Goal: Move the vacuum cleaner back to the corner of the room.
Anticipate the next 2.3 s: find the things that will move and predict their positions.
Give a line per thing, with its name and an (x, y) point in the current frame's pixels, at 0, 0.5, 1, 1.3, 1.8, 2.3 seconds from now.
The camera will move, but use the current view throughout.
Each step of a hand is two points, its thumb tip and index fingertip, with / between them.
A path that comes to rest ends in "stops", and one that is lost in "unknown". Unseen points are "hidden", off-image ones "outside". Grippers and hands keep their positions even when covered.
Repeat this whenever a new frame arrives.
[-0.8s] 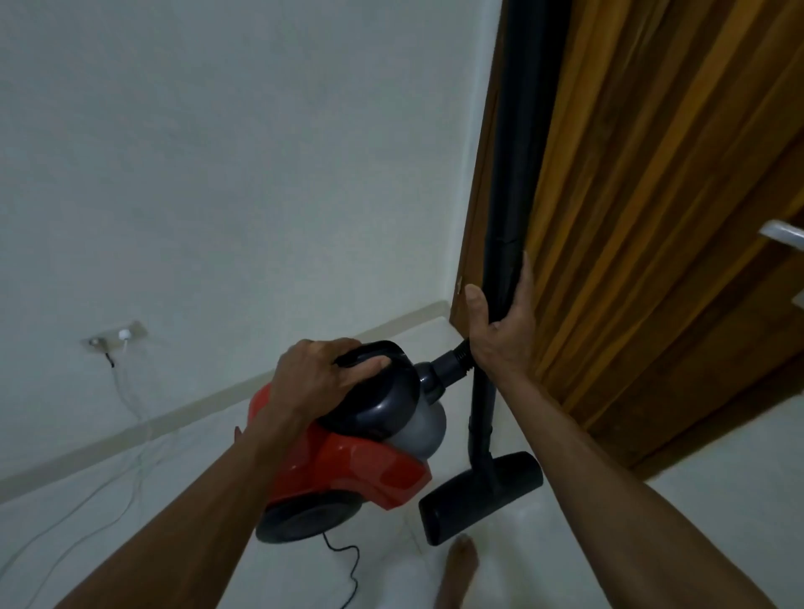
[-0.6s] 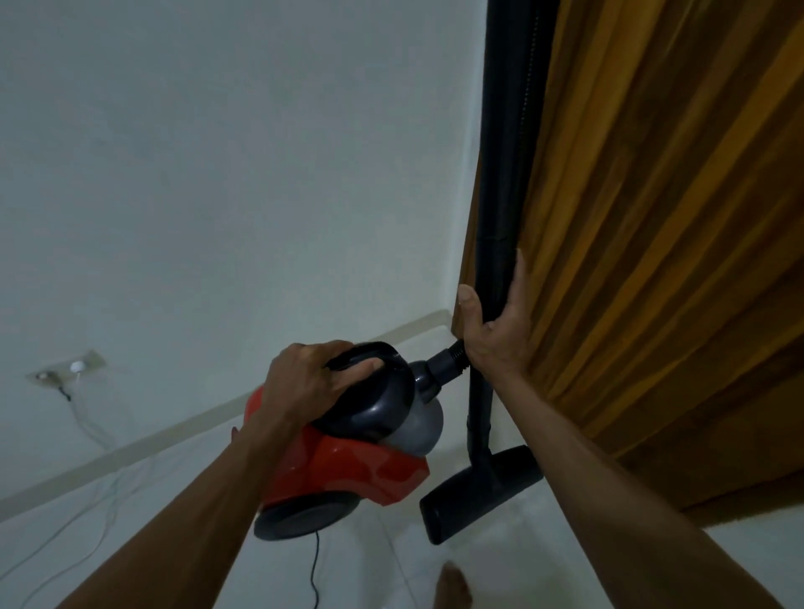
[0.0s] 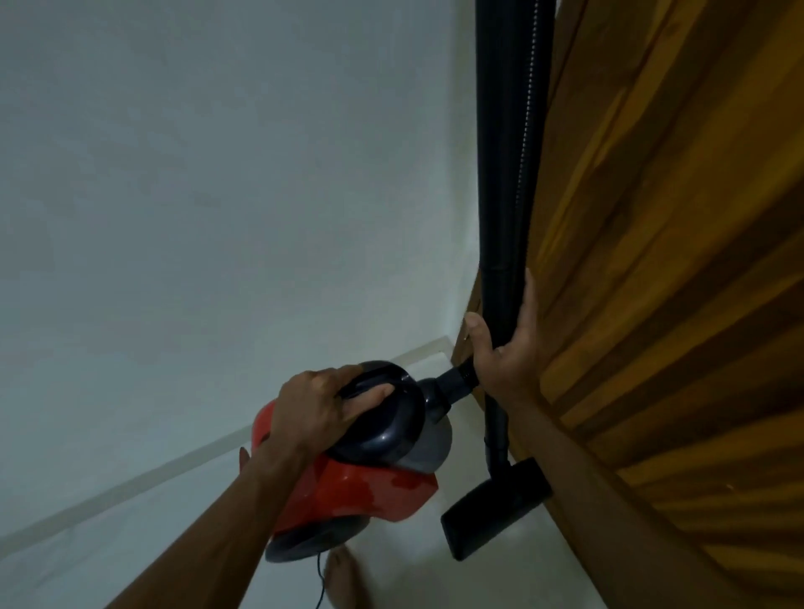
red canister vacuum cleaner with black hose and wand: (362, 465) (365, 396) (371, 411) stops
left hand: (383, 388)/(370, 367) (379, 361)/(372, 351) (381, 375)/(371, 373) (378, 374)/(369, 372) (379, 381)/(369, 378) (381, 383)/(373, 377)
right hand: (471, 308)/(522, 275) (428, 326)/(458, 307) (415, 348)/(440, 330) (423, 333)/(446, 319) (430, 329)/(443, 317) (429, 332)/(453, 320)

